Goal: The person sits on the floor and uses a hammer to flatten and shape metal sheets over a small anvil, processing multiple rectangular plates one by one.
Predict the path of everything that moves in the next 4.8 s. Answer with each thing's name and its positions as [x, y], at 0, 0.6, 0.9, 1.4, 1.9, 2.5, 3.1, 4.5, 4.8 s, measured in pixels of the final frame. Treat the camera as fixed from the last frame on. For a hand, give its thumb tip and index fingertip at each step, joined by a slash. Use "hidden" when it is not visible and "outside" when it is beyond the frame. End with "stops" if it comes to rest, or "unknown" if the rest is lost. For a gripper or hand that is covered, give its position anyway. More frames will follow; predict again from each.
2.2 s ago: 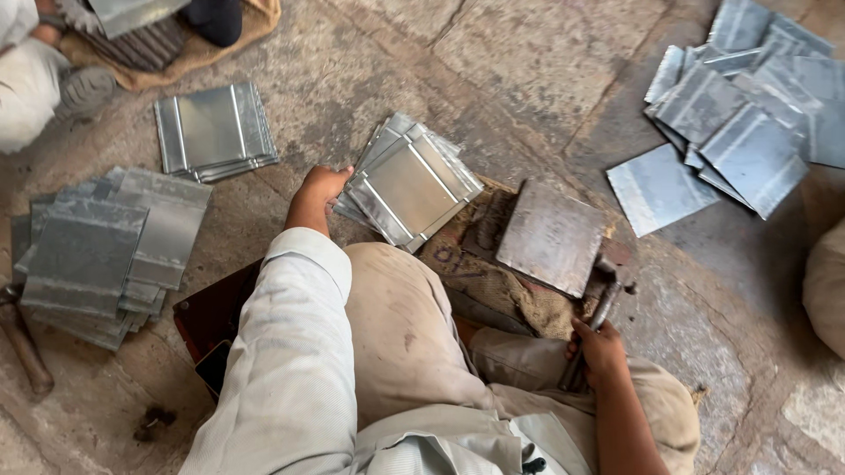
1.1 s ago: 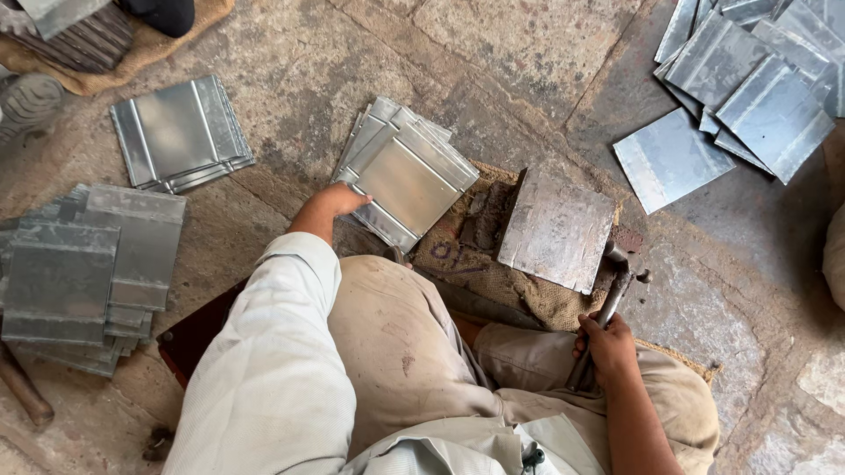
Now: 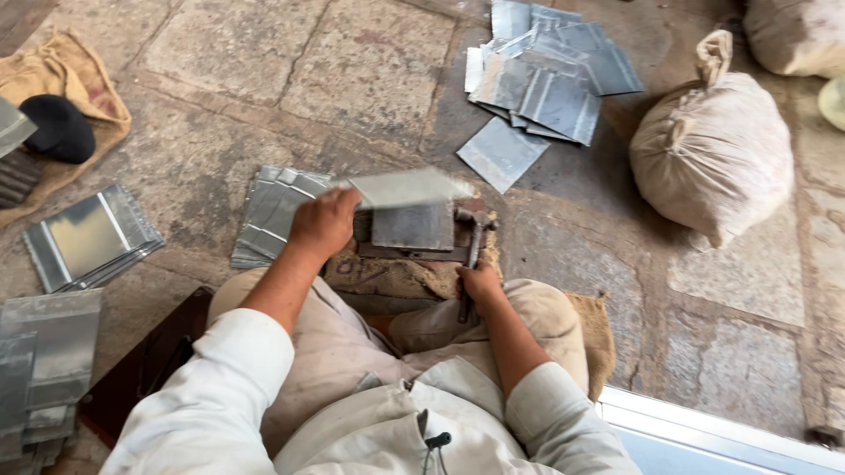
ridged rectangular metal sheet: [396, 189] [416, 198] [414, 200] [407, 206] [400, 202] [380, 187] stops
metal hammer: [473, 256] [487, 246] [475, 248] [478, 251] [487, 248] [665, 302] [541, 213] [535, 199] [490, 250]
left hand: [343, 209]/[350, 202] [380, 245]/[365, 193] [390, 234]/[361, 191] [394, 217]/[367, 201] [359, 199]/[349, 204] [352, 191]/[322, 191] [353, 190]/[322, 187] stops
right hand: [457, 264]/[460, 267] [466, 254]/[475, 248] [457, 257]/[468, 255] [462, 264]/[470, 264] [475, 258]/[475, 261] [564, 243]/[567, 248] [500, 237]/[503, 240] [513, 238]/[501, 242] [472, 272]/[475, 269]

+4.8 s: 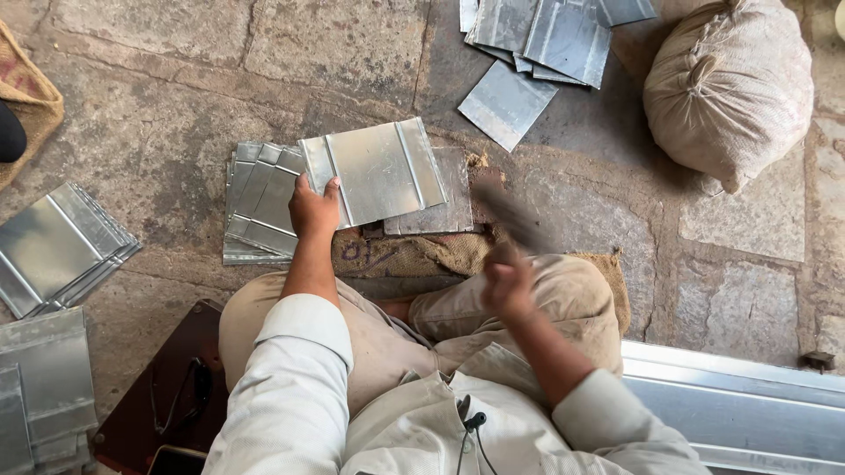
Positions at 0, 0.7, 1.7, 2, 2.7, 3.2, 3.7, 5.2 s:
metal hammer: [507, 237] [503, 232] [541, 168] [526, 238] [487, 225] [660, 229] [520, 157] [618, 128]
right hand: [490, 265]/[492, 260] [490, 253]/[489, 250] [535, 223]/[518, 233] [517, 261]/[505, 249] [480, 254]/[481, 255] [567, 253]/[545, 230] [519, 205]/[510, 218] [569, 201]/[552, 197]

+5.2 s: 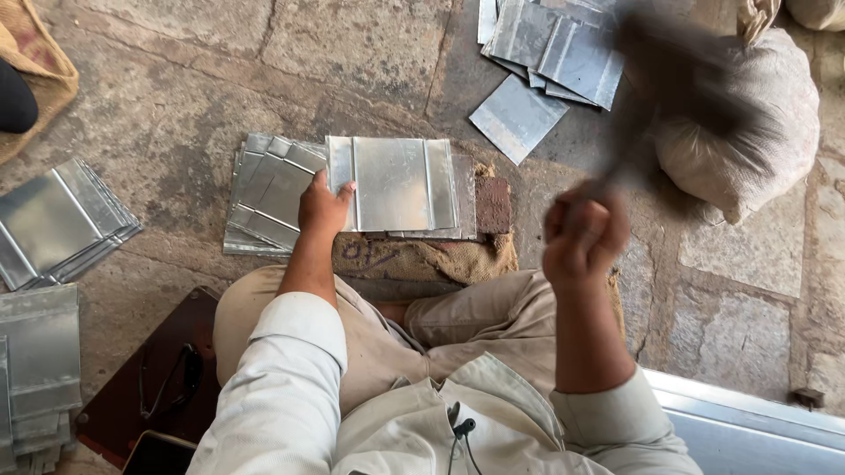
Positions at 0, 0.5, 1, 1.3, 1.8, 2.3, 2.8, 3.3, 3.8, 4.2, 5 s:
metal hammer: [627, 148] [488, 187] [464, 224] [570, 145] [459, 217] [561, 244] [721, 186] [474, 185] [492, 222] [718, 176] [752, 282]
left hand: [354, 182]/[327, 173] [351, 180]/[323, 169] [355, 176]/[317, 170] [359, 178]/[321, 162] [360, 179]/[320, 162] [361, 181]/[324, 165] [354, 176]/[324, 171] [360, 180]/[316, 157] [360, 182]/[318, 158] stops
right hand: [575, 215]/[558, 210] [493, 225]/[491, 237] [477, 241]/[477, 249] [574, 200]/[548, 221] [480, 239]/[478, 255] [517, 256]/[529, 246] [628, 241]/[591, 229] [493, 225]/[489, 244] [494, 243]/[488, 257] [619, 229]/[597, 212] [606, 252]/[578, 228]

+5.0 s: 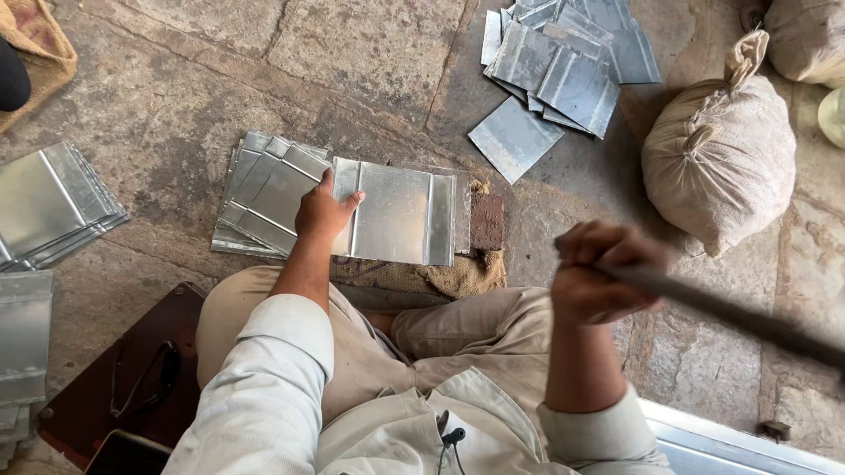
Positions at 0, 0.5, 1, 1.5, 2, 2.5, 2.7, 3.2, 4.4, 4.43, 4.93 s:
metal hammer: [733, 314] [544, 179] [457, 225] [554, 250] [631, 165] [489, 187] [655, 196] [512, 157] [479, 191] [485, 186] [508, 212]
left hand: [364, 194]/[326, 169] [364, 195]/[326, 168] [360, 192]/[325, 167] [364, 193]/[329, 168] [363, 195]/[331, 169] [361, 196]/[330, 170] [362, 198]/[331, 171] [360, 196]/[328, 170] [357, 192]/[330, 173] [357, 192]/[330, 173] [341, 185]/[332, 186]
right hand: [599, 278]/[573, 254] [548, 226]/[528, 241] [465, 247]/[464, 266] [522, 253]/[503, 253] [579, 226]/[553, 221] [499, 223]/[492, 238] [579, 238]/[552, 224] [517, 202]/[503, 218] [486, 226]/[480, 238] [491, 224]/[483, 235] [496, 245]/[488, 255]

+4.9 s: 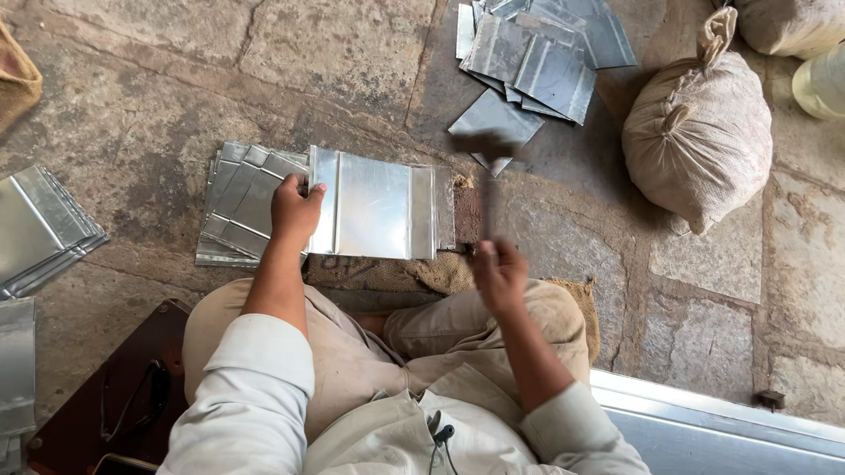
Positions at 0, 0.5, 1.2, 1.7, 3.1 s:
metal hammer: [490, 205] [497, 190] [458, 205] [453, 211] [492, 172]
left hand: [323, 189]/[314, 192] [322, 185]/[312, 160] [321, 191]/[312, 165] [320, 189]/[316, 164] [312, 181]/[315, 158]
right hand: [480, 239]/[474, 249] [486, 210]/[482, 206] [455, 209]/[458, 206] [454, 214]/[456, 215] [488, 200]/[483, 192]

